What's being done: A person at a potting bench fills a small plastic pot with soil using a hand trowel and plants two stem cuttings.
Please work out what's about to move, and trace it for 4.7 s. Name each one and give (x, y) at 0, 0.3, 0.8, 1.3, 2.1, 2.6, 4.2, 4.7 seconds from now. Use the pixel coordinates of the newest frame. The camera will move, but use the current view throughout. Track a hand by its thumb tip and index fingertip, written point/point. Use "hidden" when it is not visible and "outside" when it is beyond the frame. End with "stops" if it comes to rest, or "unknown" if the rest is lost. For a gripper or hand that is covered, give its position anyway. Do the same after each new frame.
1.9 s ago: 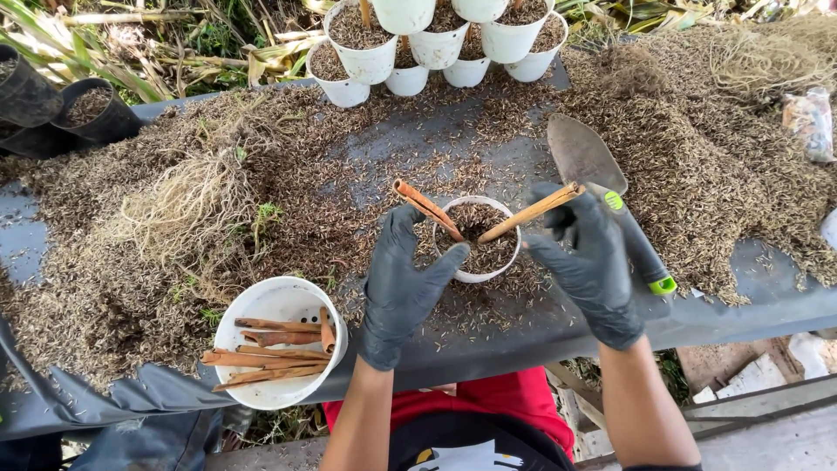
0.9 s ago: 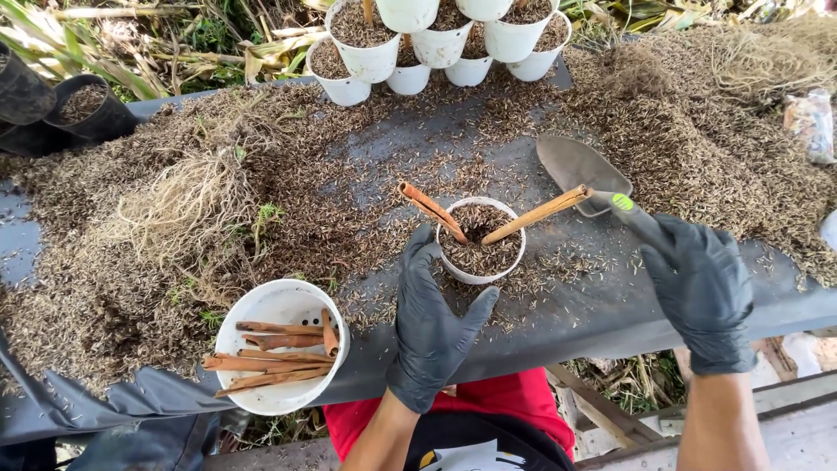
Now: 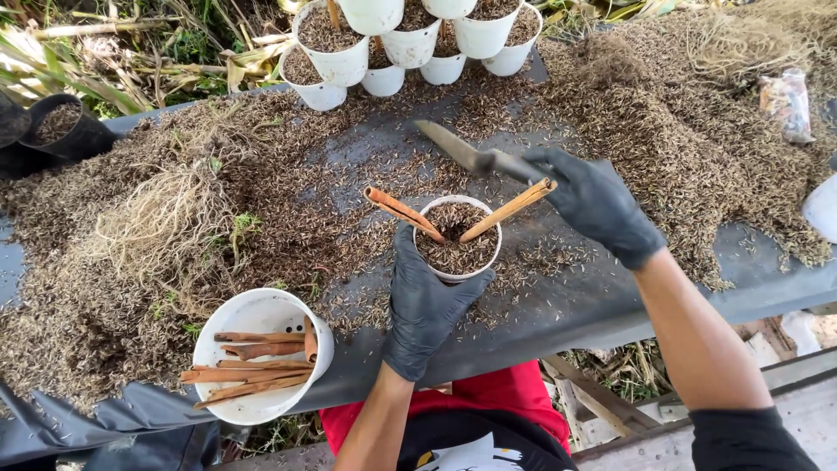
hand trowel with grey and green handle: (490, 161) (559, 140) (565, 122) (536, 110) (461, 177) (468, 124) (484, 259) (588, 246)
small white plastic pot of soil: (456, 238) (437, 245) (431, 265) (431, 268) (438, 284) (434, 303) (412, 322) (444, 333)
reddish-brown stem cutting: (404, 215) (375, 226) (364, 248) (362, 253) (364, 271) (360, 290) (327, 324) (369, 310)
light tan stem cutting: (507, 211) (488, 210) (484, 232) (484, 238) (497, 256) (492, 277) (458, 288) (509, 305)
left hand: (494, 273)/(413, 215) (473, 276)/(403, 228) (470, 298)/(390, 249) (468, 307)/(374, 261) (483, 316)/(407, 271) (483, 338)/(391, 276) (456, 351)/(366, 312) (485, 371)/(411, 298)
right hand: (544, 188)/(527, 163) (596, 163)/(591, 140) (604, 118)/(617, 121) (564, 118)/(577, 112) (513, 219)/(490, 187) (502, 145)/(501, 143) (523, 324)/(506, 289) (665, 276)/(644, 234)

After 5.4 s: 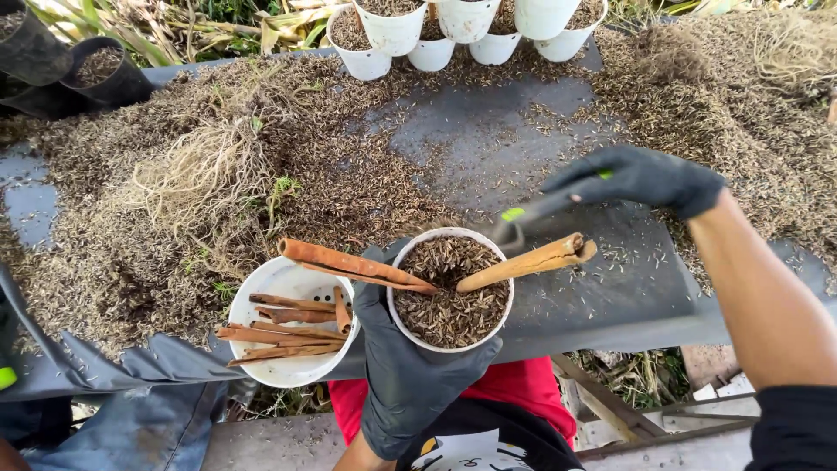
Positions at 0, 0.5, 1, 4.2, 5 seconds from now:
hand trowel with grey and green handle: (515, 217) (549, 213) (390, 163) (624, 67) (665, 205)
small white plastic pot of soil: (450, 289) (480, 332) (487, 337) (452, 227) (457, 233)
reddish-brown stem cutting: (357, 267) (413, 306) (423, 311) (389, 202) (396, 243)
light tan stem cutting: (526, 264) (553, 343) (556, 349) (508, 180) (518, 196)
left hand: (498, 336)/(387, 262) (451, 321)/(490, 295) (432, 304)/(497, 299) (496, 253)/(417, 197) (492, 260)/(391, 212)
right hand: (577, 192)/(546, 191) (609, 171)/(577, 174) (429, 126)/(409, 124) (730, 77)/(730, 41) (755, 246)/(754, 224)

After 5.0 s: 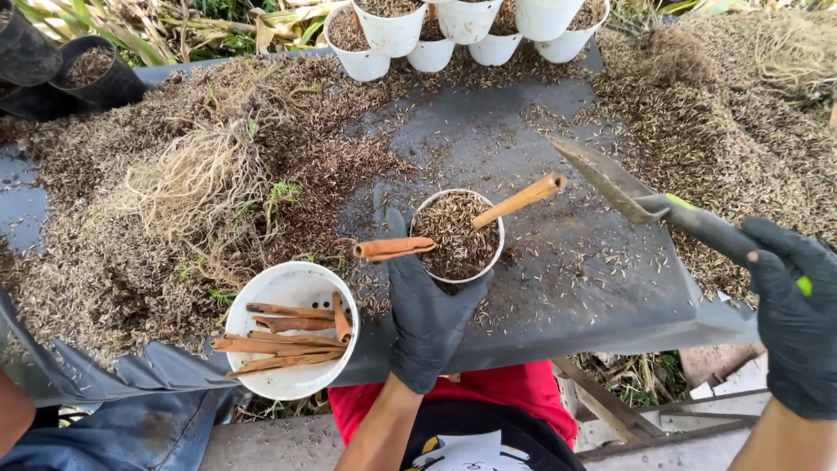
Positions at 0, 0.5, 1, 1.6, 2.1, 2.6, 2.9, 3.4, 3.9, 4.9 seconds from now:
hand trowel with grey and green handle: (664, 208) (578, 230) (589, 201) (575, 208) (575, 208) (575, 208) (575, 208) (575, 208) (577, 213) (403, 183)
small white plastic pot of soil: (456, 237) (461, 243) (458, 242) (458, 242) (458, 242) (458, 242) (458, 242) (458, 242) (457, 246) (461, 291)
reddish-brown stem cutting: (395, 247) (400, 239) (394, 236) (394, 236) (399, 226) (397, 223) (399, 232) (400, 233) (400, 233) (392, 284)
light tan stem cutting: (518, 200) (528, 212) (518, 205) (518, 205) (511, 202) (513, 212) (517, 212) (516, 207) (513, 207) (522, 247)
left hand: (492, 264)/(390, 216) (491, 270)/(404, 223) (487, 279)/(403, 215) (461, 274)/(384, 215) (409, 231)/(414, 220) (409, 236)/(403, 215) (421, 236)/(403, 215) (459, 262)/(367, 224) (480, 287)/(421, 237) (496, 330)/(414, 256)
right hand: (755, 249)/(753, 227) (659, 259)/(650, 240) (661, 239)/(657, 216) (647, 243)/(666, 199) (501, 195)/(500, 195) (501, 209)/(499, 206) (503, 200)/(508, 201) (560, 225)/(583, 176) (599, 270)/(615, 217) (451, 199)/(432, 171)

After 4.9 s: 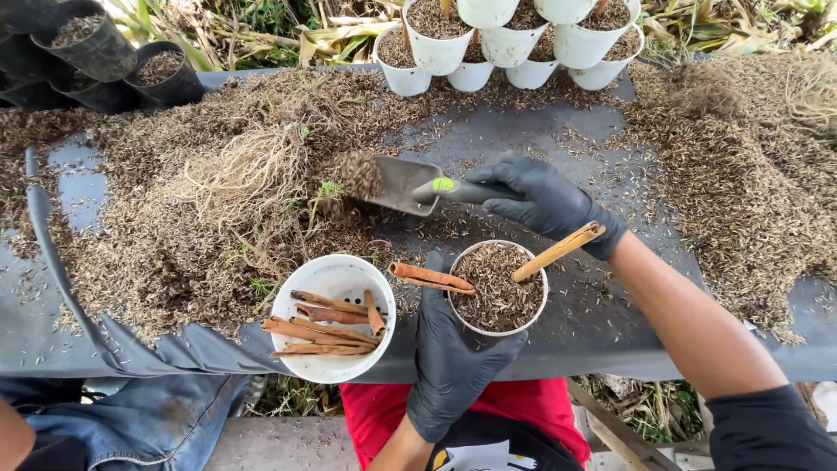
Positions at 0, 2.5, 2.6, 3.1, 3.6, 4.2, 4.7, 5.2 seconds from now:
hand trowel with grey and green handle: (438, 188) (679, 211) (660, 224) (699, 259) (664, 294) (620, 293) (623, 306) (624, 313)
small white plastic pot of soil: (497, 288) (491, 230) (498, 233) (510, 244) (495, 238) (497, 234) (497, 231) (489, 231)
reddish-brown stem cutting: (430, 277) (432, 227) (441, 225) (449, 222) (440, 230) (453, 242) (455, 240) (447, 237)
light tan stem cutting: (557, 251) (546, 181) (555, 185) (567, 201) (555, 200) (550, 179) (555, 178) (546, 179)
left hand: (527, 329)/(452, 253) (520, 260)/(436, 208) (524, 264)/(442, 208) (535, 273)/(496, 221) (522, 272)/(444, 210) (532, 258)/(443, 211) (534, 260)/(447, 210) (528, 266)/(441, 213)
right hand: (485, 205)/(468, 178) (760, 255)/(756, 206) (732, 268)/(734, 223) (773, 306)/(760, 259) (755, 334)/(729, 290) (702, 356)/(681, 309) (705, 377)/(702, 337) (711, 384)/(688, 333)

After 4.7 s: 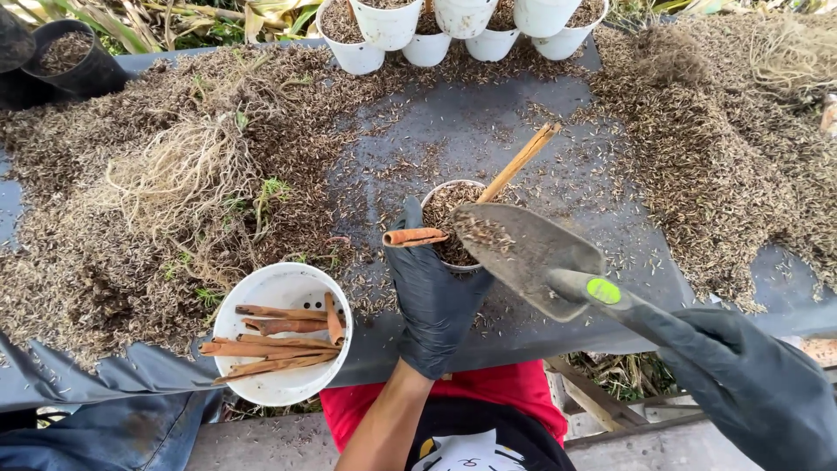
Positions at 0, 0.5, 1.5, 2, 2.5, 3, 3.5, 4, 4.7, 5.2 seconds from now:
hand trowel with grey and green handle: (594, 289) (595, 297) (619, 265) (613, 266) (626, 287) (625, 293) (596, 300) (599, 297) (572, 290) (569, 286)
reddish-brown stem cutting: (415, 237) (406, 234) (397, 246) stops
light tan stem cutting: (518, 164) (507, 166) (501, 174) (498, 175) (501, 175) (501, 173) (503, 173) (501, 176) (504, 175) (502, 169)
left hand: (500, 252)/(404, 204) (494, 260)/(397, 209) (485, 258)/(399, 213) (483, 257)/(389, 214) (486, 255)/(389, 215) (485, 260)/(391, 216) (483, 266)/(392, 216) stops
right hand: (674, 358)/(671, 318) (680, 365)/(658, 315) (702, 324)/(678, 275) (703, 327)/(678, 274) (739, 352)/(702, 312) (723, 357)/(698, 302) (690, 359)/(664, 313) (692, 357)/(666, 307) (660, 355)/(639, 313) (657, 359)/(647, 309)

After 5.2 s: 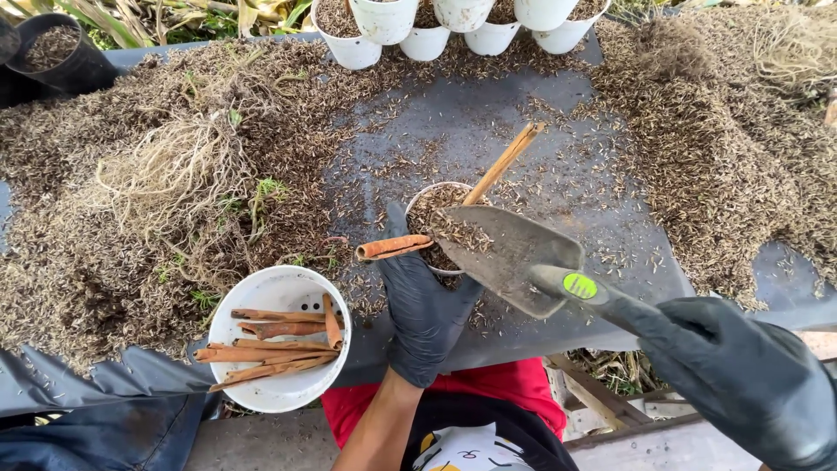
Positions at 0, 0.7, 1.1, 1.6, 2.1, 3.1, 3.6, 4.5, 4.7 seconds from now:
hand trowel with grey and green handle: (570, 283) (592, 301) (600, 289) (597, 287) (647, 300) (621, 224) (608, 188) (626, 180) (661, 186)
small white plastic pot of soil: (449, 228) (448, 229) (448, 229) (449, 229) (451, 233) (469, 245) stops
reddish-brown stem cutting: (394, 246) (392, 248) (392, 248) (392, 249) (385, 241) (403, 214) (405, 203) stops
light tan stem cutting: (502, 165) (500, 170) (501, 169) (500, 169) (504, 174) (536, 232) stops
left hand: (489, 264)/(395, 216) (485, 266)/(392, 213) (486, 270)/(392, 215) (486, 272)/(392, 216) (481, 268)/(390, 208) (486, 288)/(434, 226) (489, 293)/(416, 213) (477, 292)/(423, 217) (475, 291)/(424, 221)
right hand: (659, 356)/(649, 306) (682, 363)/(659, 316) (691, 356)/(673, 307) (690, 353)/(673, 310) (745, 352)/(720, 304) (707, 251)/(685, 204) (688, 209)/(667, 167) (699, 208)/(687, 167) (726, 226)/(723, 189)

